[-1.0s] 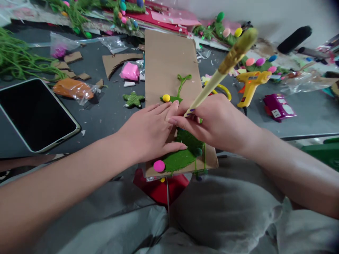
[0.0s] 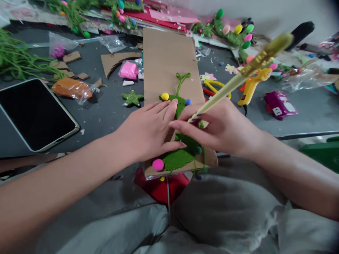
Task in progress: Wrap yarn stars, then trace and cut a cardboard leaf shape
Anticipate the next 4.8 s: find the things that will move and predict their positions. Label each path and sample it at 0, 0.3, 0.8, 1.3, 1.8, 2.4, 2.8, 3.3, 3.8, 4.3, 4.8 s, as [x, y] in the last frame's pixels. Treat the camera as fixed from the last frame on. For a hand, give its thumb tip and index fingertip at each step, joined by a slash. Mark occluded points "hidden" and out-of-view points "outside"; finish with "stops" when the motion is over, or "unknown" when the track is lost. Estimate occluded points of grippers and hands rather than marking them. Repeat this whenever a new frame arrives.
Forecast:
yellow pencil with purple dots: [224, 92] [227, 89] [226, 89] [226, 114] [231, 90] [229, 92] [222, 106] [213, 104] [217, 96] [248, 94] [239, 109]
left hand: [184, 144]/[181, 112] [185, 144]/[180, 110] [184, 145]/[180, 109] [183, 142]/[181, 110] [185, 145]/[181, 107] [182, 151]/[179, 106] [182, 151]/[179, 109] [182, 151]/[180, 109] [183, 152]/[184, 108] [183, 144]/[181, 112] [181, 143]/[180, 112]
right hand: [174, 125]/[180, 129] [176, 124]/[179, 128] [176, 126]/[180, 131] [175, 132]/[178, 138] [178, 128]/[179, 132] [175, 133]/[179, 136] [175, 138]/[177, 140] [172, 139]/[175, 141] [177, 131]/[179, 133] [198, 122]/[201, 128] unknown

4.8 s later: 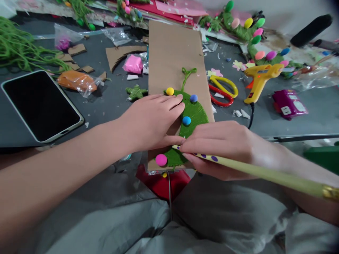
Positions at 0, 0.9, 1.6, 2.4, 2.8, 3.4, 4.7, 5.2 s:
yellow pencil with purple dots: [250, 104] [234, 128] [224, 130] [290, 100] [230, 103] outside outside outside
green yarn crescent with pompoms: [193, 128] [193, 128] [193, 128] [193, 128] [195, 122] [268, 88] outside outside
long brown cardboard sheet: [178, 89] [178, 89] [178, 89] [178, 89] [178, 89] [178, 89] [174, 103] [176, 105]
left hand: [184, 139]/[185, 108] [180, 132]/[185, 109] [179, 134]/[184, 109] [185, 139]/[185, 101] [187, 134]/[187, 93] [156, 130]/[136, 149] [154, 161]/[152, 150] [154, 156]/[153, 148]

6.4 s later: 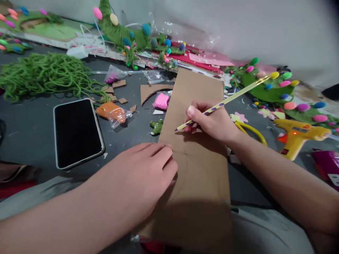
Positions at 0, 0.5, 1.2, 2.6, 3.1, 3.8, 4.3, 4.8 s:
yellow pencil with purple dots: [224, 102] [223, 101] [232, 102] stops
left hand: [168, 176]/[171, 172] [159, 171]/[172, 164] [156, 175]/[180, 163] [151, 185]/[182, 158] [150, 184]/[179, 159] [148, 181]/[179, 159] stops
right hand: [185, 108]/[191, 123] [179, 114]/[190, 124] [187, 104]/[191, 120] [177, 122]/[190, 130] [178, 123]/[191, 130] [181, 124]/[193, 132] [180, 127]/[195, 133] [179, 128]/[195, 134]

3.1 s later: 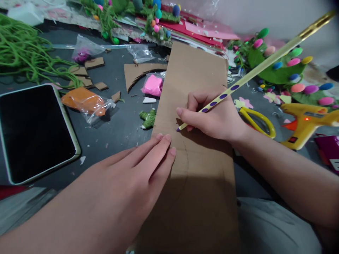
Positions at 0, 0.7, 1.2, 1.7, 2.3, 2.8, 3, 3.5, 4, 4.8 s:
yellow pencil with purple dots: [246, 78] [246, 83] [248, 84] [249, 80] [246, 80] [247, 81] [249, 79] [257, 81] [253, 81] [282, 71]
right hand: [175, 114]/[192, 122] [178, 115]/[194, 124] [178, 118]/[196, 126] [176, 119]/[197, 127] [173, 109]/[187, 119] [174, 109]/[190, 117] [173, 108]/[192, 117] [180, 97]/[196, 113] [178, 109]/[191, 119] [194, 102]/[212, 109]

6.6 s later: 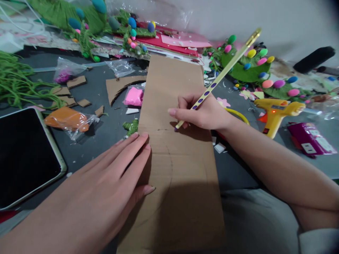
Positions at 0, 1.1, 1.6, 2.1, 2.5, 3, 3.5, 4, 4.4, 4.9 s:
yellow pencil with purple dots: [218, 80] [240, 94] [253, 121] [235, 122] [197, 129] [157, 130] [155, 130] [155, 132] [157, 133] [159, 132]
long brown cardboard sheet: [175, 135] [168, 118] [171, 113] [166, 116] [161, 120] [151, 125] [144, 129] stops
left hand: [148, 185]/[154, 149] [134, 197]/[164, 170] [147, 191]/[155, 146] [127, 181]/[132, 139] [124, 186]/[128, 152] [114, 175]/[109, 173] [120, 174]/[109, 173] [118, 175]/[109, 174] [117, 172]/[106, 174] [115, 174]/[104, 175]
right hand: [169, 115]/[189, 117] [182, 114]/[198, 119] [185, 122]/[193, 122] [175, 147]/[190, 151] [131, 168]/[149, 165] [99, 176]/[135, 172] [105, 173]/[137, 171] [105, 170]/[136, 170] [106, 168]/[135, 167] [108, 165]/[134, 166]

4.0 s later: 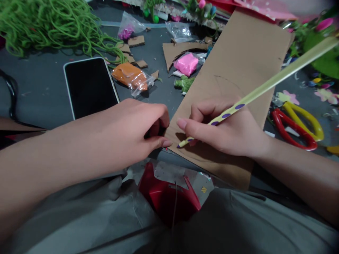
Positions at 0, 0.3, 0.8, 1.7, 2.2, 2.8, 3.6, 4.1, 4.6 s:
yellow pencil with purple dots: [253, 95] [254, 97] [255, 97] [275, 89] [263, 79] [299, 66] outside outside outside
long brown cardboard sheet: [234, 90] [234, 90] [234, 90] [234, 90] [241, 91] [238, 89] [265, 95] [256, 99] [265, 77]
left hand: [170, 138]/[159, 135] [169, 135]/[158, 135] [166, 137]/[157, 135] [166, 138]/[160, 136] [172, 140]/[165, 142] [175, 139]/[165, 143] [206, 122]/[193, 124] [210, 119]/[194, 125] [202, 116]/[184, 119]
right hand: [173, 126]/[194, 137] [173, 125]/[193, 135] [175, 123]/[193, 133] [184, 102]/[204, 117] [178, 117]/[203, 129] [226, 48]/[228, 89] [281, 45]/[268, 56] [300, 90]/[321, 72] [327, 56]/outside

